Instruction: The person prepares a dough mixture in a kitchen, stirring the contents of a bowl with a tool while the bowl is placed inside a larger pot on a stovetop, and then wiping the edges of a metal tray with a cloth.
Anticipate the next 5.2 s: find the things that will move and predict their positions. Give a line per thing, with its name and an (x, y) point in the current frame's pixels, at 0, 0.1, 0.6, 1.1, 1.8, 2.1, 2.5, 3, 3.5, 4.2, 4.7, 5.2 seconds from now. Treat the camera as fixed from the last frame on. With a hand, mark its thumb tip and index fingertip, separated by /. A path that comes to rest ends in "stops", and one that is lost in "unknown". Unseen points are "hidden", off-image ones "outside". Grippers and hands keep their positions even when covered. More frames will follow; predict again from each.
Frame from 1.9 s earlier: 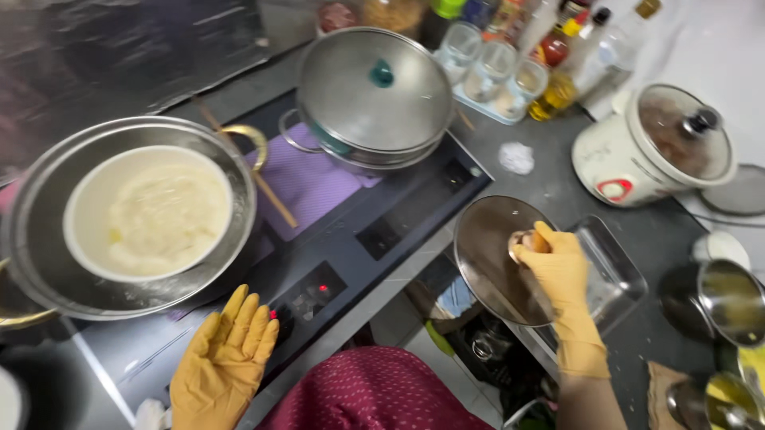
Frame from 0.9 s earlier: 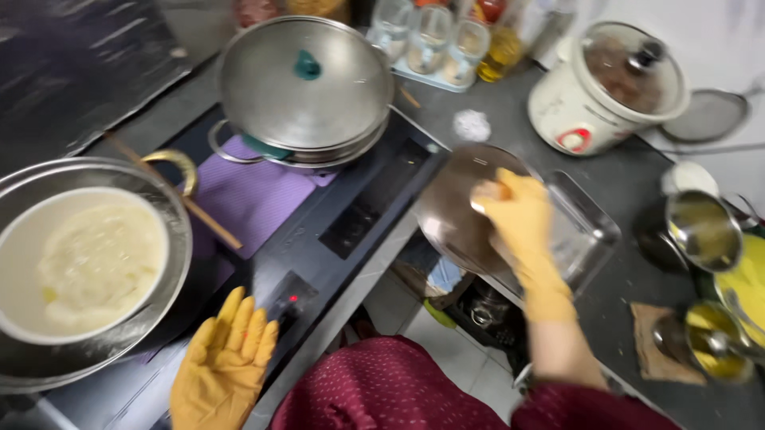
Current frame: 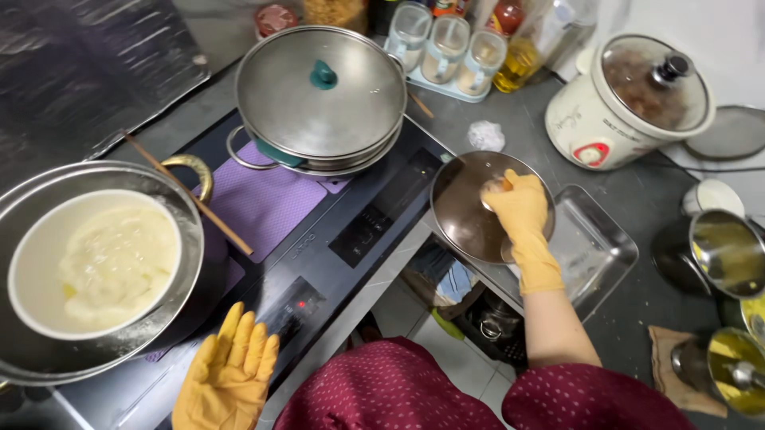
brown glass pot lid with copper knob: (490, 207) (490, 209) (498, 221) (452, 204) stops
wooden chopstick: (189, 193) (189, 193) (189, 193) (189, 193) (200, 192) (89, 232) (41, 228) (50, 206) (169, 178) (66, 266) (46, 302) (116, 255)
white bowl of dough mixture: (94, 264) (94, 264) (94, 264) (94, 264) (94, 264) (94, 264) (94, 264) (94, 264) (94, 264) (94, 264) (84, 281) (91, 293)
left hand: (216, 344)/(240, 316) (221, 343)/(244, 316) (214, 353)/(243, 322) (197, 370)/(220, 333) outside/(146, 418) outside/(101, 414) outside/(90, 401) outside/(82, 395) outside/(84, 394) outside outside outside/(1, 391)
right hand: (491, 195)/(505, 189) (493, 195)/(497, 198) (507, 214)/(511, 197) (473, 201)/(505, 156) (219, 208)/(216, 203) (51, 210)/(69, 220) outside/(23, 224) outside/(14, 193) (195, 108)/(193, 122) (45, 226)/(61, 253) (14, 296)/(51, 288) (94, 226)/(123, 244)

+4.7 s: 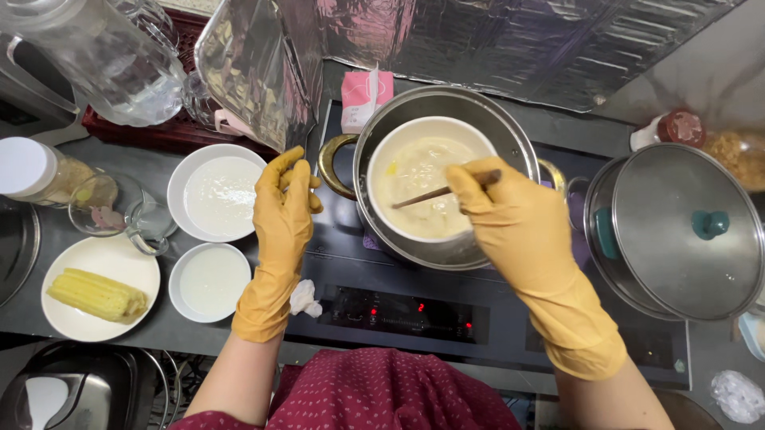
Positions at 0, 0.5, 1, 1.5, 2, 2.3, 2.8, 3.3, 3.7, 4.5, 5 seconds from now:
wooden chopstick: (446, 191) (502, 206) (546, 219) (561, 200) (562, 194) (567, 197) (575, 198) (551, 181) (533, 148) (483, 126) (485, 116)
white bowl of dough mixture: (433, 179) (418, 184) (433, 203) (435, 210) (427, 199) (434, 192) (438, 186) (446, 170) (460, 162) (448, 169) (446, 158)
left hand: (302, 172)/(303, 159) (329, 177)/(325, 181) (423, 162)/(426, 142) (405, 164)/(429, 168) (451, 140)/(452, 150) (469, 145)/(459, 153) (459, 142)/(453, 151) (471, 96)/(457, 110) (437, 67)/(439, 42) (415, 308)/(400, 311) (456, 350)/(470, 339)
right hand: (458, 180)/(462, 189) (532, 187)/(522, 210) (597, 216)/(573, 223) (606, 190)/(585, 202) (607, 184)/(585, 194) (613, 191)/(589, 197) (605, 198)/(593, 199) (569, 195)/(569, 198) (552, 157)/(543, 163) (487, 113)/(495, 123) (497, 102)/(496, 116)

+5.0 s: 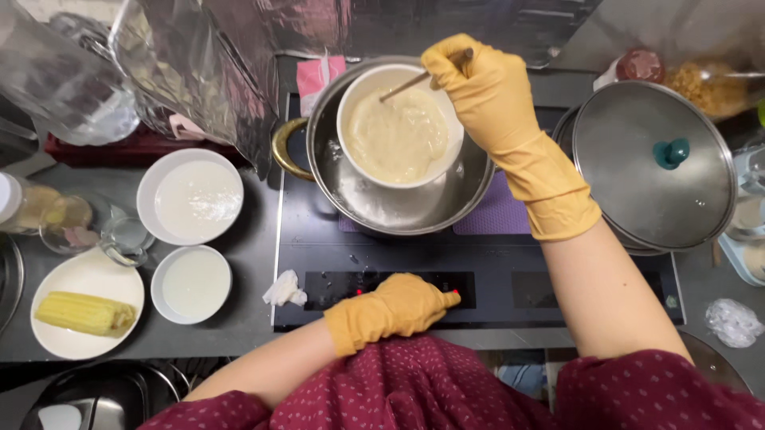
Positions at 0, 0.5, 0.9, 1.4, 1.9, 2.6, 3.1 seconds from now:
left hand: (447, 317)/(461, 305) (407, 317)/(428, 311) (414, 292)/(419, 307) (434, 308)/(456, 295) (428, 331)/(463, 306) (441, 304)/(463, 262) (439, 324)/(458, 306)

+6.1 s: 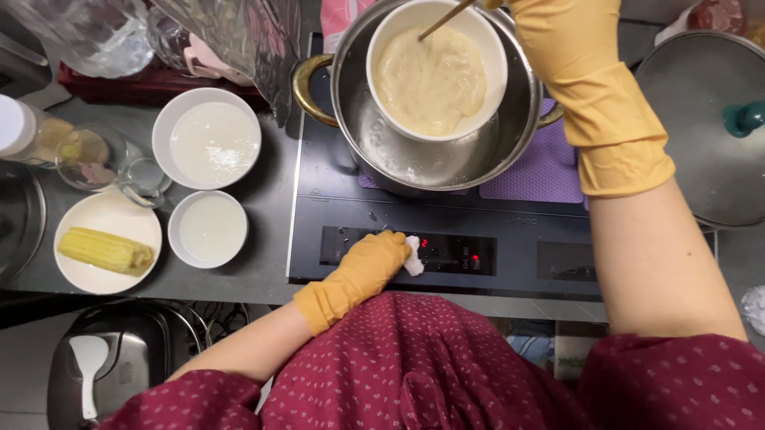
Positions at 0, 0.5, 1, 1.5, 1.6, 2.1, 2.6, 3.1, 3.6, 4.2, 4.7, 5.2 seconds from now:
wooden chopstick: hidden hidden outside (494, 1) (496, 4) (495, 10) (483, 5) (482, 4) outside outside (203, 166) (273, 199)
small crumpled white tissue: (411, 254) (367, 202) (367, 210) stops
left hand: (393, 274)/(403, 265) (403, 243)/(401, 242) (470, 290)/(487, 283) (450, 176)/(437, 171) (415, 136)/(412, 129) (385, 70)/(376, 71) (469, 35)/outside (483, 24)/(478, 30) (480, 10)/(475, 14) outside (241, 140)/(239, 127) (274, 214)/(272, 196)

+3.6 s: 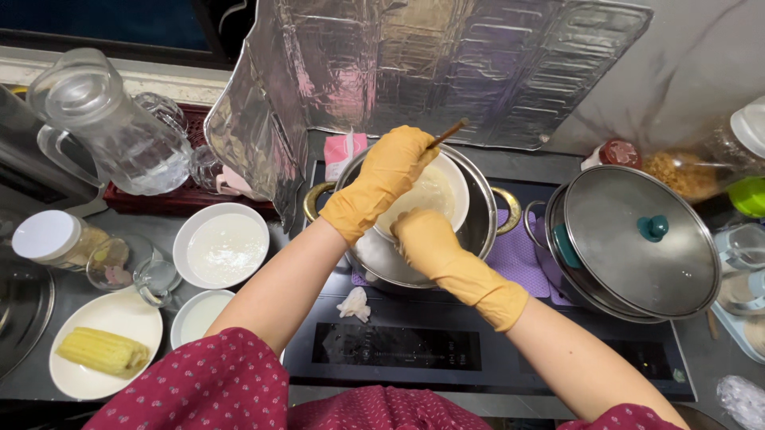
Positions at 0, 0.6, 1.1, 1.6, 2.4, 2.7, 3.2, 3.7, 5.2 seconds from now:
wooden chopstick: (433, 143) (342, 128) (224, 269) (270, 296) (308, 325) stops
pink tissue pack: (344, 152) (344, 152) (344, 152) (344, 152) (344, 152) (344, 152) (344, 152) (344, 152) (325, 108)
left hand: (438, 155)/(435, 156) (376, 136)/(378, 131) (259, 249)/(258, 239) (271, 309)/(271, 292) (363, 175)/(364, 176) (375, 168)/(376, 174) (361, 171)/(361, 179) (365, 169)/(364, 177) (360, 150)/(360, 160)
right hand: (398, 237)/(409, 239) (400, 250)/(405, 242) (392, 251)/(403, 243) (394, 253)/(404, 246) (395, 255)/(404, 246) (396, 254)/(405, 247) (451, 195)/(460, 194) (468, 211)/(478, 218) (344, 80)/(343, 72)

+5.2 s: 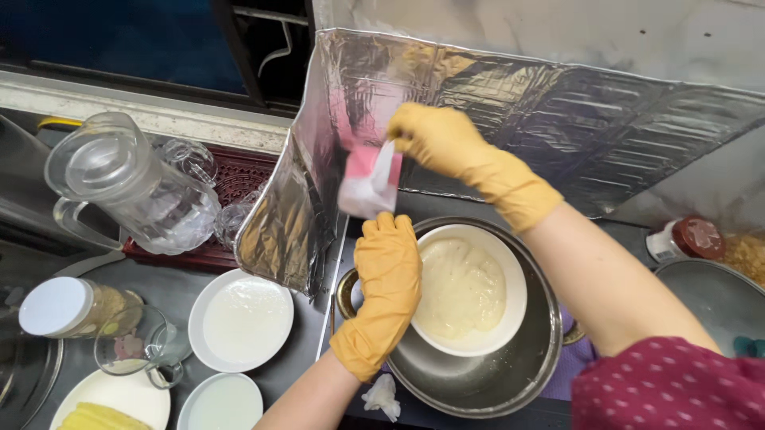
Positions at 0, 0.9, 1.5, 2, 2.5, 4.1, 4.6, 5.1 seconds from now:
white bowl of dough mixture: (461, 289) (456, 294) (460, 303) (458, 298) (454, 292) (536, 321) (562, 350) outside
pink tissue pack: (371, 179) (512, 205) (500, 205) stops
white tissue sheet: (385, 159) (589, 152) (480, 261) (466, 257) (463, 256) (530, 287) (584, 312) outside
left hand: (407, 234)/(405, 243) (409, 224)/(415, 223) (433, 214)/(431, 213) (439, 230)/(431, 207) (395, 285)/(375, 264) (416, 323)/(397, 307) unknown
right hand: (395, 152)/(395, 143) (636, 112)/(635, 108) (483, 232)/(471, 226) (474, 254)/(473, 242) (482, 253)/(479, 241) (547, 283)/(538, 248) (634, 288)/(614, 279) outside

